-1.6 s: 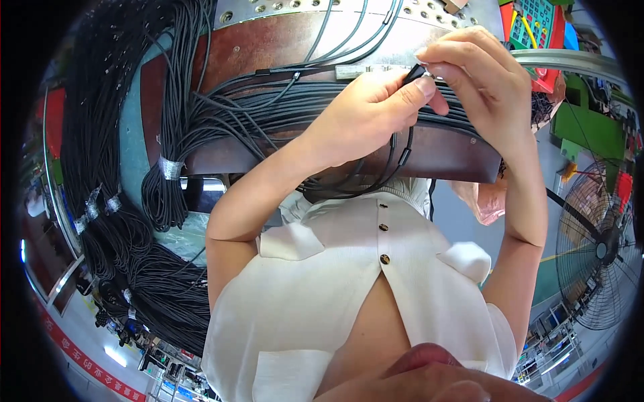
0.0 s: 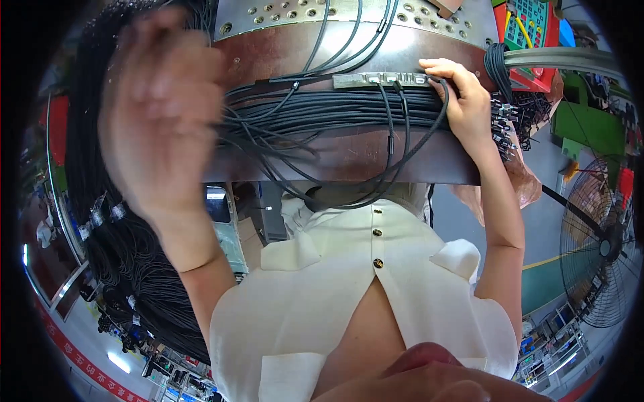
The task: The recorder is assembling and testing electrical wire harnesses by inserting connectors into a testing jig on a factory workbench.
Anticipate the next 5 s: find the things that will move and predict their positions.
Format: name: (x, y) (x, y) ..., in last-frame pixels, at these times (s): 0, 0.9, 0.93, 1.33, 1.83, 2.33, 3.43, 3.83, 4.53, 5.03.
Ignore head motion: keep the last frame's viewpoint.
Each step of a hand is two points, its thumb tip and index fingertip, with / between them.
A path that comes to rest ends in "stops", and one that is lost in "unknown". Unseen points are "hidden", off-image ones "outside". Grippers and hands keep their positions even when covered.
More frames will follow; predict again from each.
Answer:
left hand: (122, 43)/(136, 41) (396, 100)/(422, 119) (396, 100)/(423, 120) (402, 113)/(409, 141) (395, 124)/(393, 130) (399, 110)/(395, 96) (397, 102)/(391, 89) (390, 107)/(390, 95) (386, 96)/(390, 84) (390, 102)/(390, 96)
right hand: (442, 80)/(435, 69) (441, 87)/(432, 71) (446, 86)/(436, 65) (435, 109)/(433, 91) (424, 119)/(426, 106) (422, 63)/(411, 77) (418, 95)/(418, 79) (423, 101)/(420, 91) (411, 97)/(423, 95) (414, 90)/(411, 94)

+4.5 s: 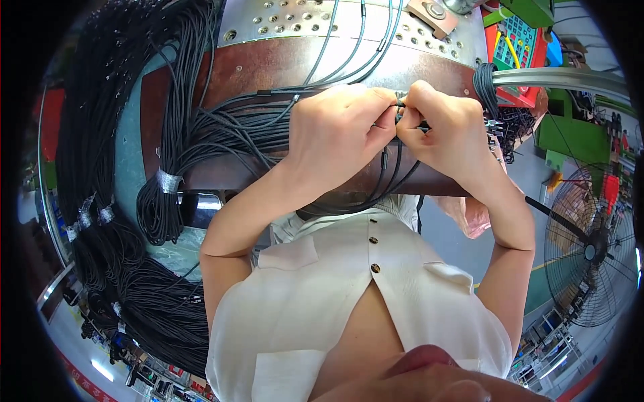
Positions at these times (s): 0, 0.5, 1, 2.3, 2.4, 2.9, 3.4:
bunch of four black cables: (389, 183) (388, 184) (391, 182) (343, 201) (349, 199) (372, 176) (381, 164)
left hand: (384, 111)/(388, 100) (388, 117)/(389, 112) (358, 89)/(353, 76) (223, 125)/(225, 141) (218, 126)/(216, 146) (225, 147)/(217, 158) (278, 156)/(271, 162)
right hand: (406, 113)/(418, 112) (410, 106)/(406, 110) (415, 72)/(413, 91) (280, 133)/(274, 122) (325, 119)/(317, 113) (492, 113)/(490, 98) (458, 104)/(460, 91)

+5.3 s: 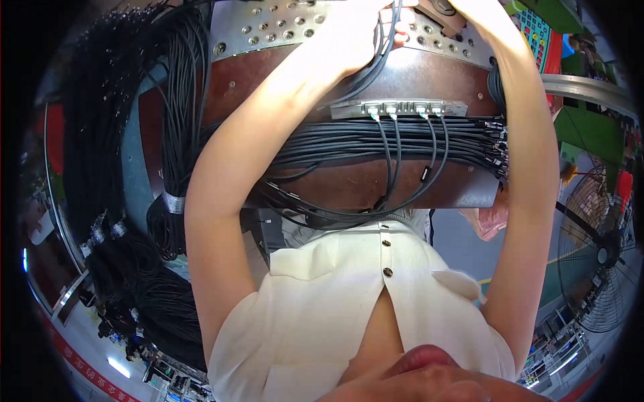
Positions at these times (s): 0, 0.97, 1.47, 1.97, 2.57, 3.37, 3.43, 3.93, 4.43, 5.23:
black plastic sprue: hidden (366, 66) (387, 66) (387, 66) (387, 66) (387, 66) (387, 66) (387, 66) (387, 66) (494, 107)
bunch of four black cables: (394, 186) (394, 186) (358, 90) (370, 78) (378, 81) (362, 84) stops
left hand: outside (154, 76)/(191, 88) (376, 4)/(392, 18) outside outside (286, 229)/(287, 217) (279, 211)/(273, 201) (273, 185)/(274, 175) (303, 202)/(299, 190) (282, 136)/(281, 115)
right hand: outside (404, 83)/(408, 55) outside outside outside (516, 195)/(521, 187) (495, 210)/(495, 202) (453, 188)/(452, 180) (460, 205)/(462, 193) (526, 116)/(526, 104)

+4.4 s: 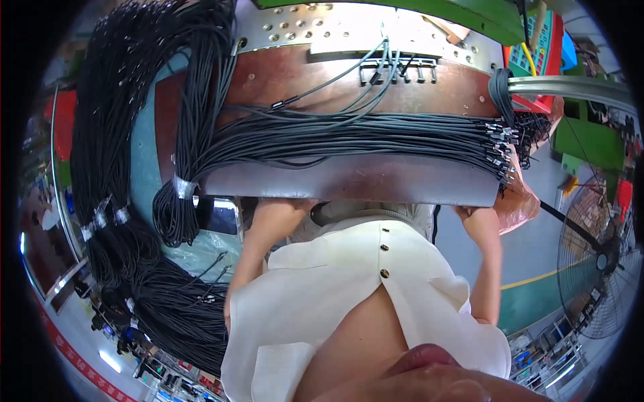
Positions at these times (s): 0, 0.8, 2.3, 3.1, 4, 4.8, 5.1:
slotted metal jig bar: (380, 48) (380, 48) (380, 48) (380, 48) (380, 48) (380, 48) (392, 109)
black plastic sprue: (399, 68) (496, 105) hidden hidden hidden hidden hidden
bunch of four black cables: hidden hidden (401, 147) (375, 173) (381, 179) (394, 181) (401, 176)
left hand: (309, 200)/(304, 189) (292, 131)/(292, 111) (417, 163)/(419, 171) (370, 151)/(398, 170) (377, 141)/(400, 131) (370, 125)/(386, 121) (384, 122)/(408, 147)
right hand: (463, 207)/(464, 196) (526, 116)/(526, 104) (415, 140)/(395, 142) (394, 110)/(395, 107) (407, 117)/(403, 108) (452, 107)/(455, 101) (430, 116)/(429, 109)

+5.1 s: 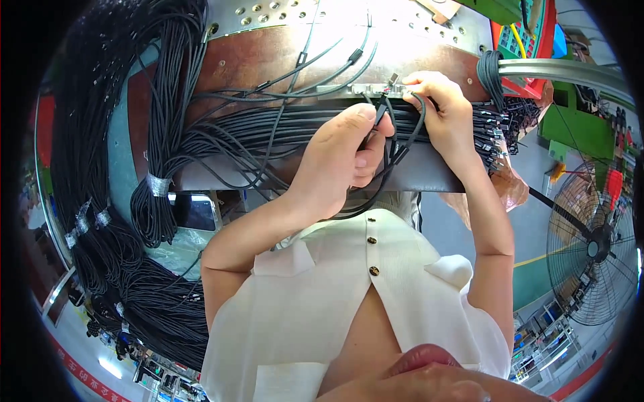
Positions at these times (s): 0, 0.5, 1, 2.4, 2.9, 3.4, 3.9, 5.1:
bunch of four black cables: (384, 161) (401, 132) (390, 168) (377, 155) (333, 45) (354, 58) (354, 57) (321, 67)
left hand: (364, 103)/(391, 130) (407, 163)/(398, 167) outside (377, 114)/(381, 134) outside outside outside (244, 174)/(251, 166)
right hand: (415, 98)/(415, 91) (436, 99)/(436, 92) (440, 68)/(424, 56) (396, 85)/(391, 68) outside outside outside (437, 182)/(438, 173)

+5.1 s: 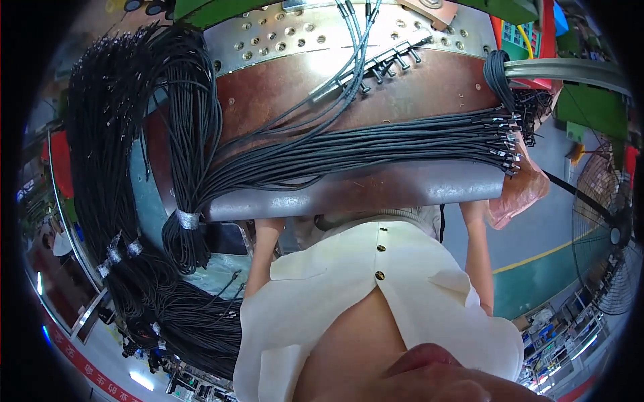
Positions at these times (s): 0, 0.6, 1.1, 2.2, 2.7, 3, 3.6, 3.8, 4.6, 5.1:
slotted metal jig bar: (370, 63) (370, 63) (370, 63) (370, 63) (370, 63) (370, 63) (370, 63) (386, 86) (368, 103) (366, 104)
black plastic sprue: (382, 68) (382, 68) (406, 56) hidden hidden hidden hidden hidden hidden hidden
bunch of four black cables: hidden hidden hidden hidden (479, 113) (500, 122) (362, 155) (363, 158) (368, 167) (364, 170)
large bundle of black cables with metal plugs: (352, 149) (301, 158) (350, 112) (368, 116) (376, 115) (325, 126) stops
left hand: (270, 193)/(275, 186) (410, 208)/(411, 155) (261, 149)/(258, 129) (263, 148)/(268, 134) (471, 126)/(445, 136) (503, 134)/(498, 154) (367, 152)/(386, 149) (359, 144)/(388, 146) (361, 147)/(385, 161) (350, 151)/(378, 168)
right hand: (459, 186)/(459, 176) (405, 83)/(408, 49) (419, 60)/(437, 44) (484, 139)/(486, 107) (396, 174)/(391, 147) (456, 176)/(444, 151) (385, 133)/(373, 112) (407, 92)/(413, 72) (393, 103)/(392, 96) (396, 105)/(392, 98)

